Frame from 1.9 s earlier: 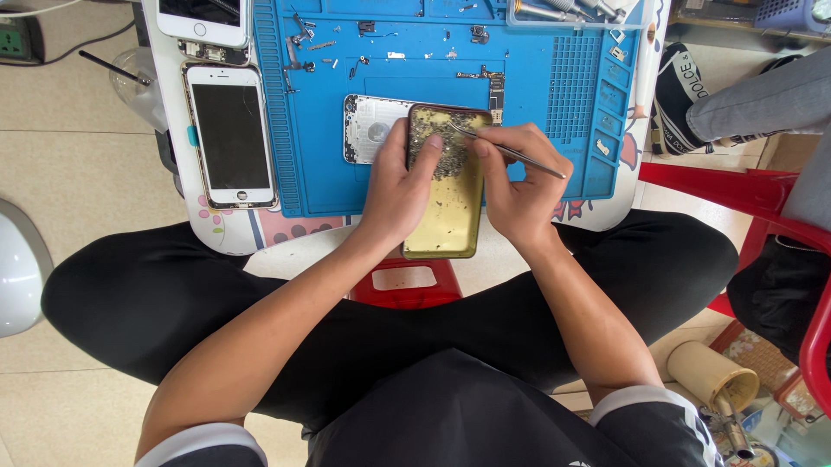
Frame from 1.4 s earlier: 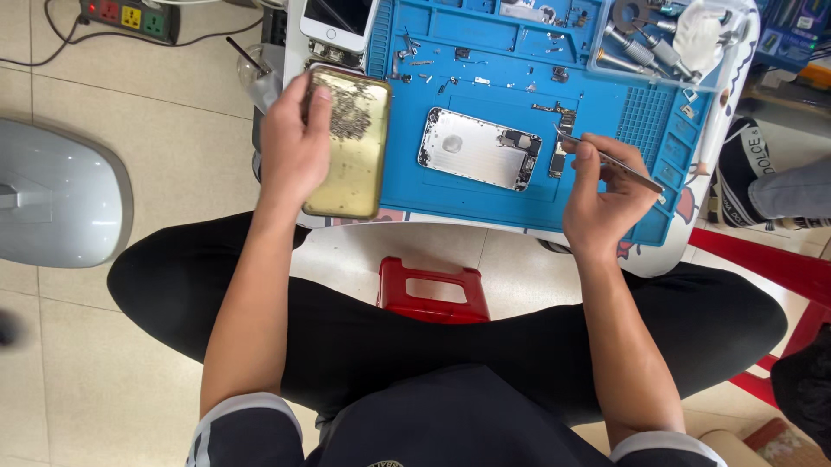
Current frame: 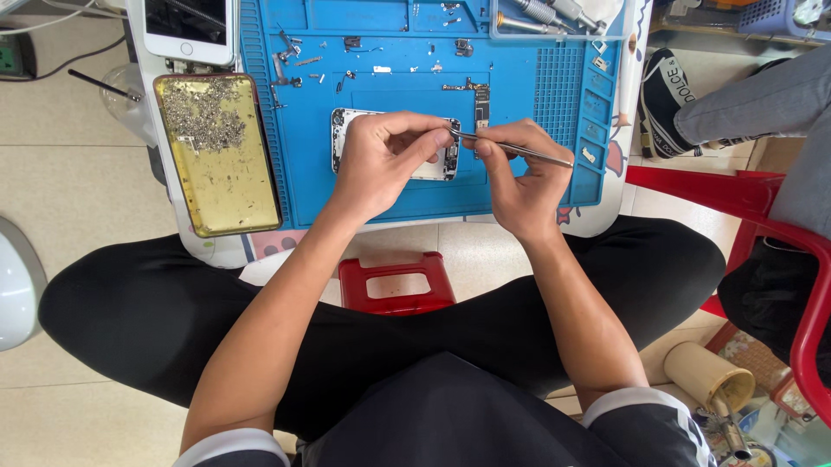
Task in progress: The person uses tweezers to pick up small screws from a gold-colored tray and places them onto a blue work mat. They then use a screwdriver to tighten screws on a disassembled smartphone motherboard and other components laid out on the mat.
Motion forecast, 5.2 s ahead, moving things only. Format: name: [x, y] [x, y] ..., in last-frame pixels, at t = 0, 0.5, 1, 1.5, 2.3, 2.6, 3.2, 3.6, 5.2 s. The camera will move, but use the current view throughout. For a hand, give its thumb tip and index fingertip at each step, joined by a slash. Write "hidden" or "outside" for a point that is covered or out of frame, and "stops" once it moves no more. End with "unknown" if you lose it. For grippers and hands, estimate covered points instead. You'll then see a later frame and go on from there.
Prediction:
metal tweezers: [513, 148] [602, 133] [561, 151] [546, 154] [513, 151] [498, 152] [455, 142] [434, 143] [517, 180]
left hand: [446, 136]/[452, 128] [451, 146]/[459, 133] [454, 156]/[459, 149] [455, 158]/[467, 152] [446, 154]/[461, 142] [447, 154]/[461, 145] [406, 150]/[403, 129] [411, 149]/[412, 115] [418, 130]/[411, 129]
right hand: [477, 133]/[473, 131] [503, 149]/[498, 146] [493, 169]/[490, 168] [490, 168]/[487, 169] [495, 146]/[487, 146] [497, 140]/[489, 142] [454, 124]/[449, 119] [443, 128]/[439, 124] [541, 153]/[527, 152]

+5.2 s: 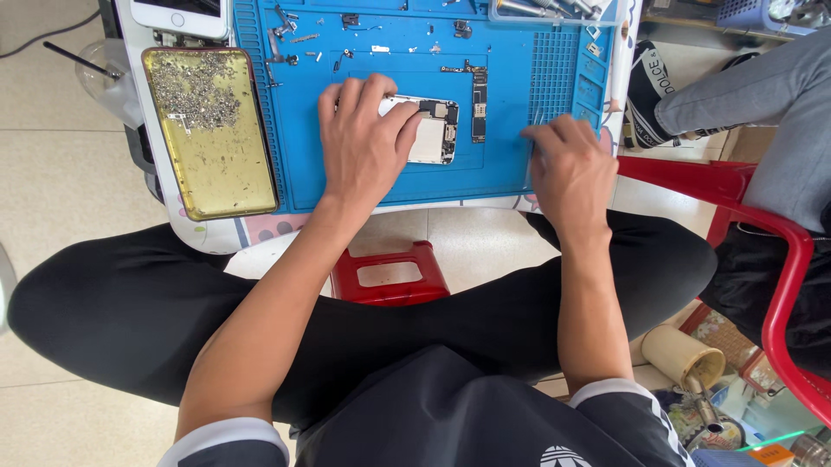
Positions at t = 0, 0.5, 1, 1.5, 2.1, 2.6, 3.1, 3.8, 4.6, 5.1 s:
metal tweezers: [532, 149] [508, 177] stops
gray precision screwdriver: hidden hidden [610, 5] [490, 73] [457, 81] [457, 79] [449, 88] [427, 91] [414, 95] [419, 103]
right hand: [538, 135]/[525, 133] [584, 18]/[587, 17] [573, 1]/outside [472, 80]/[478, 73] [441, 88]/[441, 85] [439, 88]/[441, 85] [434, 97]/[434, 85] [422, 82]/[427, 77] [408, 81]/[412, 67] [421, 78]/[415, 67]

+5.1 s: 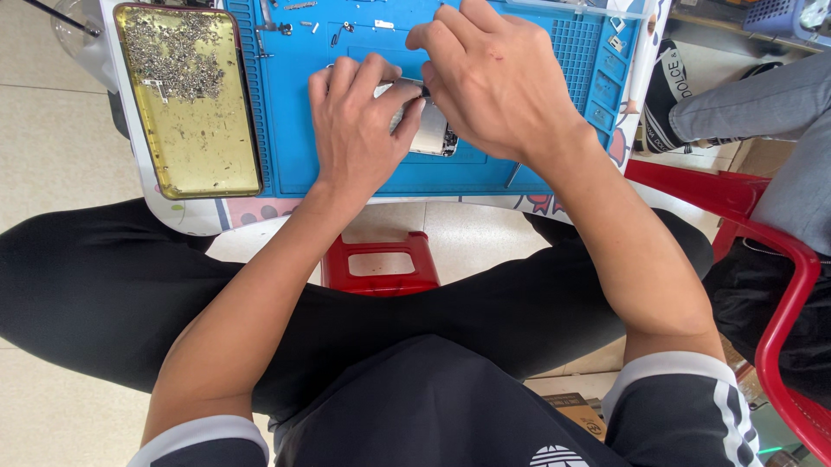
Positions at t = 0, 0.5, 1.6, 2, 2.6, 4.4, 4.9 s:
metal tweezers: [514, 173] [514, 173] [514, 173] [514, 173] [514, 173] [514, 173] [537, 148]
gray precision screwdriver: [426, 88] [424, 87] hidden hidden [484, 76] hidden hidden
right hand: [430, 60]/[424, 47] [426, 53]/[418, 46] [429, 52]/[430, 49] [418, 56]/[436, 63] [488, 47]/[483, 45] [599, 37]/[610, 24] [536, 142]/[537, 131]

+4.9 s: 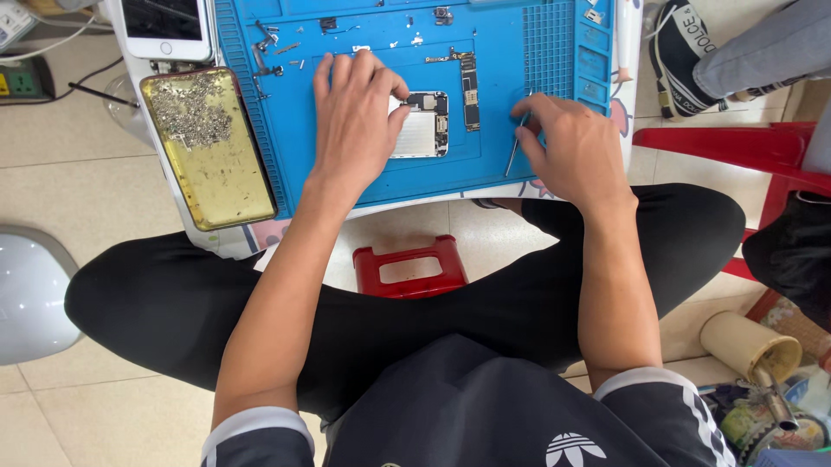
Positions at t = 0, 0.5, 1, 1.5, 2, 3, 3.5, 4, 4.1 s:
metal tweezers: [519, 134] [536, 119] [477, 71] [441, 90] [442, 90] [529, 56] [565, 26] [548, 23] [548, 24]
right hand: [524, 128]/[523, 118] [532, 122]/[518, 121] [460, 76]/[452, 72] [429, 96]/[425, 92] [428, 93]/[422, 91] [515, 52]/[507, 59] [550, 21]/[537, 27] [542, 18]/[532, 20] [541, 19]/[532, 21]

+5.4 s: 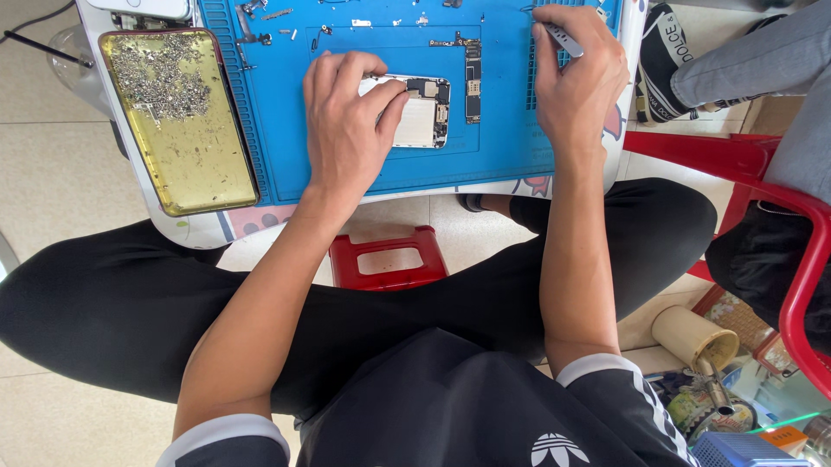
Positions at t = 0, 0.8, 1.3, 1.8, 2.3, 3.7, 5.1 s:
metal tweezers: [558, 34] [478, 78] [460, 83] [456, 84] [534, 80] [496, 164] [496, 164]
right hand: [541, 23]/[536, 14] [454, 74]/[442, 82] [435, 80]/[428, 97] [436, 81]/[428, 89] [511, 70]/[506, 62] unknown

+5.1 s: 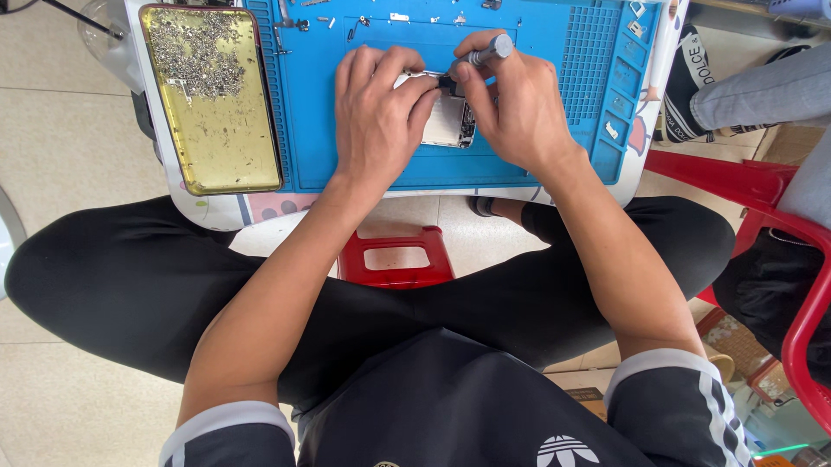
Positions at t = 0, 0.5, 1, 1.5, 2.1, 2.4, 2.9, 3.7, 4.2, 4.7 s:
gray precision screwdriver: [480, 57] [476, 59] [464, 67] [445, 75] [442, 77] [442, 79] [442, 75] [442, 80] [444, 74] [618, 17]
left hand: [441, 82]/[433, 83] [440, 83]/[432, 81] [439, 81]/[430, 82] [438, 80]/[430, 82] [437, 81]/[429, 83] [436, 81]/[427, 81] [437, 85]/[425, 57] [437, 85]/[423, 67] [438, 88]/[424, 70] [438, 83]/[433, 78]
right hand: [464, 65]/[462, 58] [457, 66]/[460, 57] [438, 53]/[463, 55] [447, 40]/[443, 33] [441, 33]/[432, 30] [450, 34]/[432, 30] [437, 34]/[437, 38] [435, 36]/[437, 41] [448, 33]/[444, 36] outside/[637, 14]

